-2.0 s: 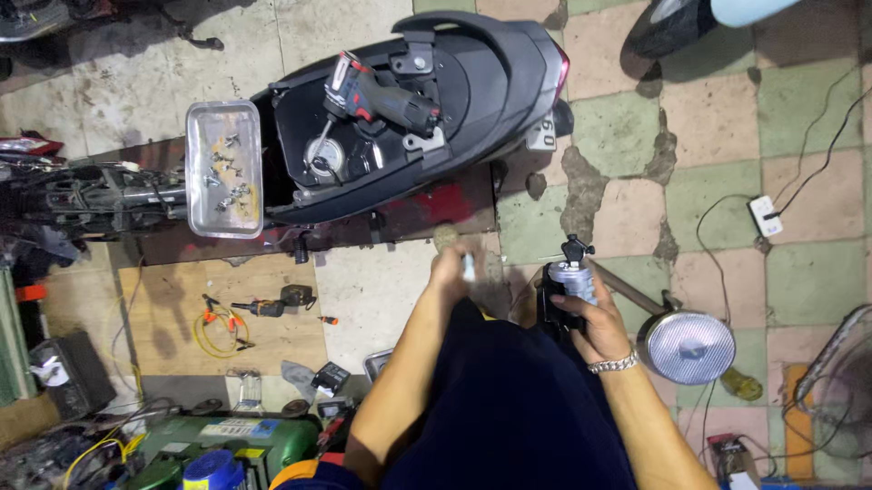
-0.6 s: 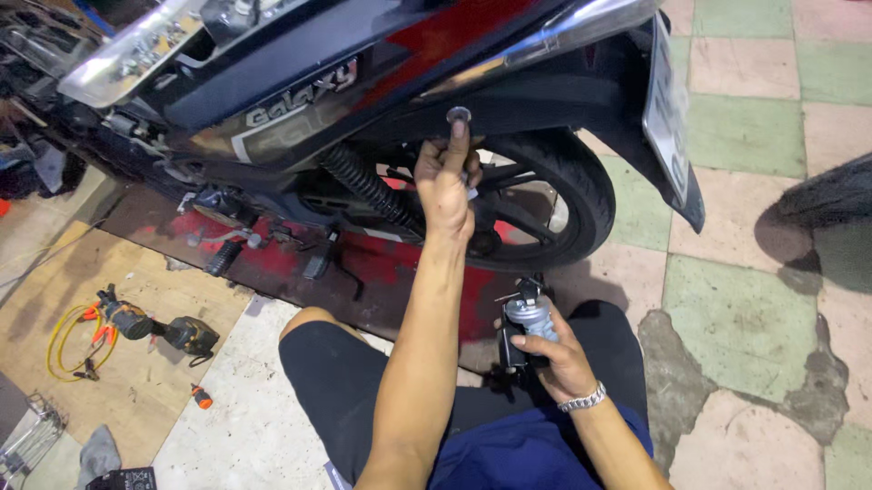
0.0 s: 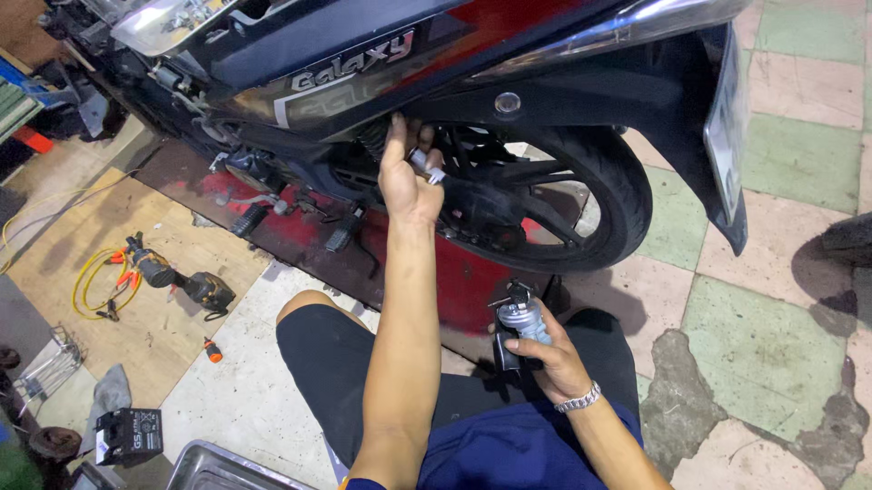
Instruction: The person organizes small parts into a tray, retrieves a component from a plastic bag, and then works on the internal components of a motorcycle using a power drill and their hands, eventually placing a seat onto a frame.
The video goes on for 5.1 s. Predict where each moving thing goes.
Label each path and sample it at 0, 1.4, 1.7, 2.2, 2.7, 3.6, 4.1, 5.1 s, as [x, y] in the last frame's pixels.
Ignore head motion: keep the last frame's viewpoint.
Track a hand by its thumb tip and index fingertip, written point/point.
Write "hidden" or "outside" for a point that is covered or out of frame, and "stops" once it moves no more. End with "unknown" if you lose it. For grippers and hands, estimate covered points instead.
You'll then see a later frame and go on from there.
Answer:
silver and black ignition lock assembly with keys: [518, 327] [533, 341] [537, 340] [547, 338] [506, 331] [721, 249] outside outside
small silver lock cylinder: [426, 166] [509, 183] [518, 174] [483, 292] hidden hidden hidden hidden
left hand: [395, 120]/[401, 116] [494, 119]/[504, 125] [489, 113]/[509, 112] [476, 285]/[480, 266] [478, 293]/[495, 284] unknown
right hand: [511, 346]/[510, 303] [528, 357]/[527, 311] [531, 359]/[529, 313] [547, 362]/[535, 293] [498, 351]/[498, 315] [732, 218]/[669, 213] outside outside

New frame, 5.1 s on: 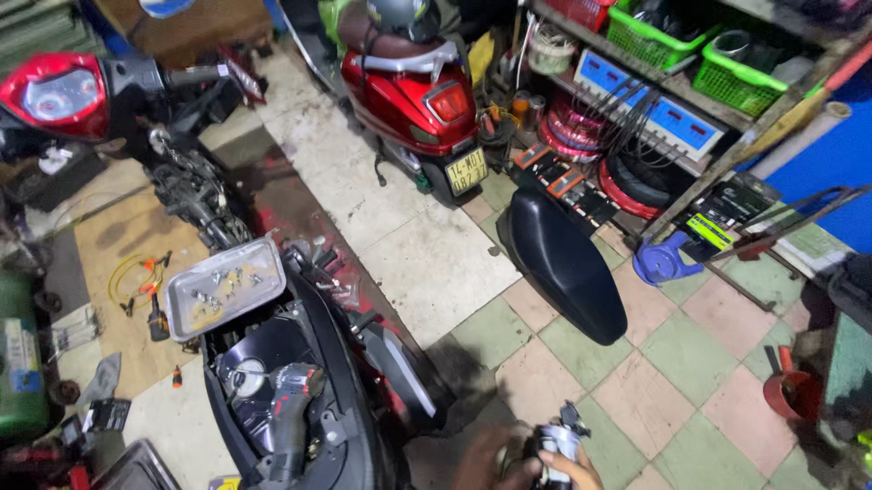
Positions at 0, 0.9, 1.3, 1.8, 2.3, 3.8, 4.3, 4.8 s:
silver and black ignition lock assembly with keys: [556, 446] [515, 280] [449, 225] [409, 233] [392, 220] [394, 187] [393, 170] [364, 80]
small clear plastic bag: [347, 293] [347, 293] [347, 293] [347, 293] [361, 245] [383, 186] [385, 165] [363, 67]
left hand: [531, 461]/[513, 435] [482, 296]/[475, 295] [440, 276]/[432, 280] [381, 277]/[365, 277] [368, 258]/[366, 255] [382, 196]/[378, 191] [372, 171]/[371, 170] [351, 91]/[352, 91]
right hand: [546, 453]/[551, 422] [516, 289]/[496, 276] [448, 232]/[438, 225] [402, 237]/[407, 237] [389, 218]/[390, 225] [401, 182]/[404, 177] [403, 170]/[404, 172] [365, 63]/[366, 68]

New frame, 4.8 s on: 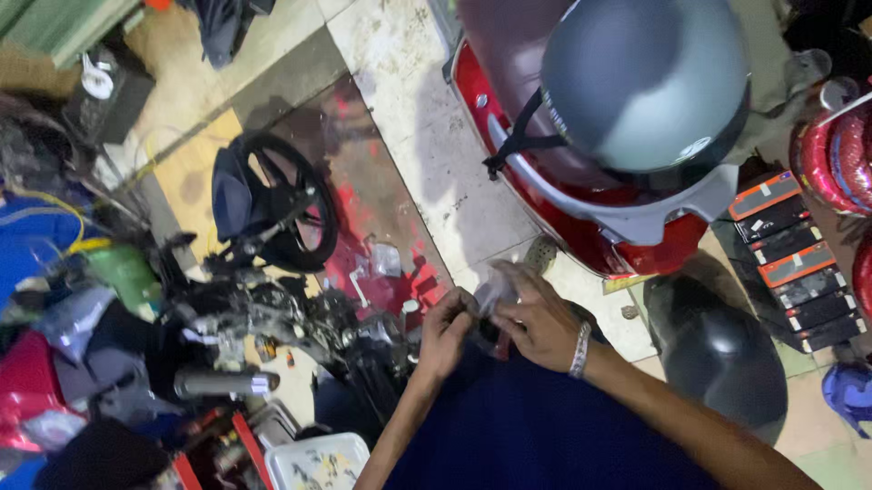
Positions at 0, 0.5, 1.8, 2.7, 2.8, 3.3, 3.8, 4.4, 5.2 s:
silver and black ignition lock assembly with keys: [490, 327] [539, 111] outside hidden hidden hidden hidden hidden hidden
small clear plastic bag: [492, 308] [546, 102] outside hidden hidden hidden hidden hidden hidden
left hand: [464, 321]/[467, 320] [567, 121]/[571, 66] outside [582, 229]/[586, 238] [562, 274]/[563, 282] outside outside outside outside
right hand: [498, 317]/[499, 308] [582, 103]/[570, 121] [721, 123]/[731, 124] [609, 299]/[624, 307] [572, 364]/[577, 369] outside outside outside outside

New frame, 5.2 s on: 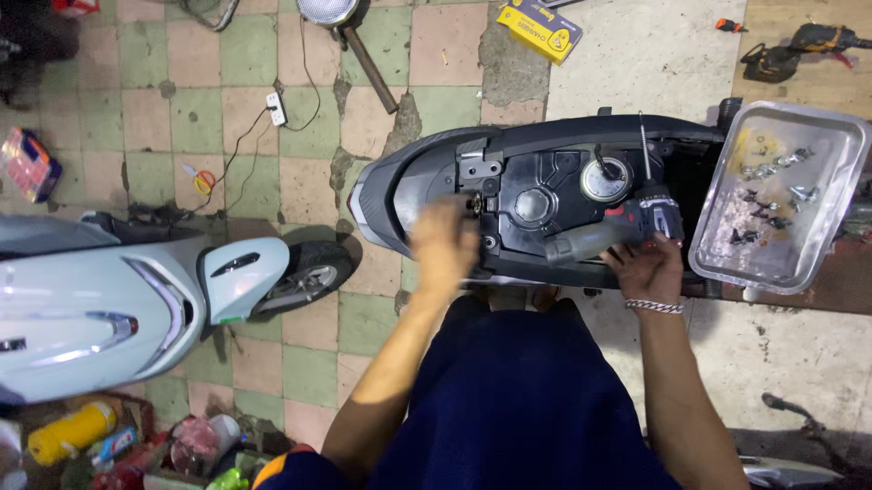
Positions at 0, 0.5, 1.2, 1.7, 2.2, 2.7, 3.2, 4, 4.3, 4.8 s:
grey and red cordless drill: [624, 229] [582, 221] [608, 219] [598, 221] stops
silver bolt: hidden hidden [809, 194] [797, 196] [813, 212] [676, 235] [501, 254] [569, 198] [531, 216] [496, 243]
silver bolt: hidden hidden hidden hidden hidden [575, 258] [466, 267] hidden hidden [413, 267]
left hand: [470, 227]/[463, 198] [506, 216]/[499, 181] [656, 234]/[665, 197] [748, 200]/[754, 181] [771, 162]/[767, 148] [604, 248]/[597, 254] [495, 266]/[495, 255] [403, 229]/[405, 254] [430, 250]/[416, 270] [441, 259]/[428, 273]
right hand: [662, 239]/[641, 226] [621, 227]/[600, 238] [801, 200]/[826, 184] [789, 203]/[800, 199] [823, 215]/[816, 211] [697, 234]/[677, 229] [512, 259]/[499, 254] [570, 204]/[576, 196] [531, 221]/[533, 214] [493, 246]/[501, 242]

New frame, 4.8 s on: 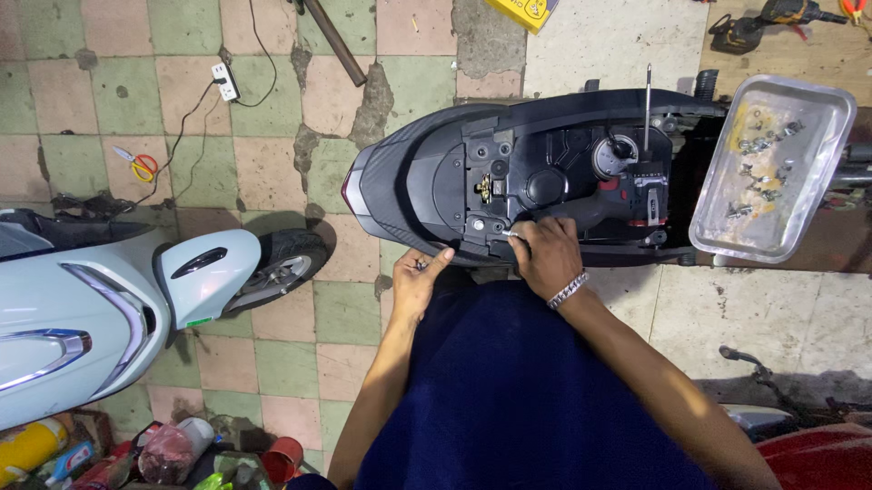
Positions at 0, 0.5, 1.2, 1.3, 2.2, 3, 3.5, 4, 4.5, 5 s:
silver bolt: [512, 234] [499, 229] [491, 226] hidden hidden hidden hidden [496, 226] stops
silver bolt: [421, 263] [422, 267] [422, 267] [422, 268] [421, 267] [419, 269] [424, 274] [418, 269] [475, 255] hidden
left hand: [450, 253]/[437, 268] [450, 253]/[441, 265] [448, 252]/[438, 267] [448, 252]/[441, 264] [446, 251]/[438, 264] [449, 250]/[440, 268] [445, 253]/[443, 265] [442, 254]/[442, 260] [474, 260]/[475, 237] [483, 266]/[487, 231]
right hand: [511, 238]/[517, 232] [500, 235]/[501, 225] [491, 230]/[510, 223] [492, 237]/[505, 228] [503, 233]/[509, 228] [495, 231]/[503, 227] [502, 233]/[504, 225] [490, 230]/[510, 227] [481, 260]/[472, 248] [498, 240]/[484, 237]

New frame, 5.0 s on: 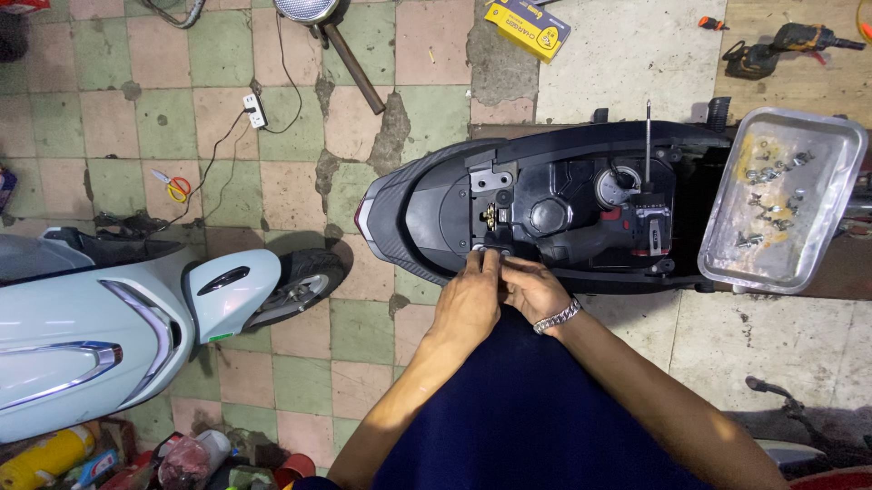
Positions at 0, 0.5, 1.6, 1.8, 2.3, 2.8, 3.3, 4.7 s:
left hand: [485, 293]/[489, 259] [477, 280]/[483, 241] [475, 151]/[455, 147] [477, 153]/[454, 152] [475, 150]/[453, 144] [478, 150]/[449, 156] stops
right hand: [502, 267]/[489, 263] [496, 263]/[486, 246] [511, 185]/[510, 179] [513, 187]/[516, 175] [511, 189]/[511, 176] [498, 184]/[514, 174] [489, 181]/[515, 168] [505, 190]/[514, 177]

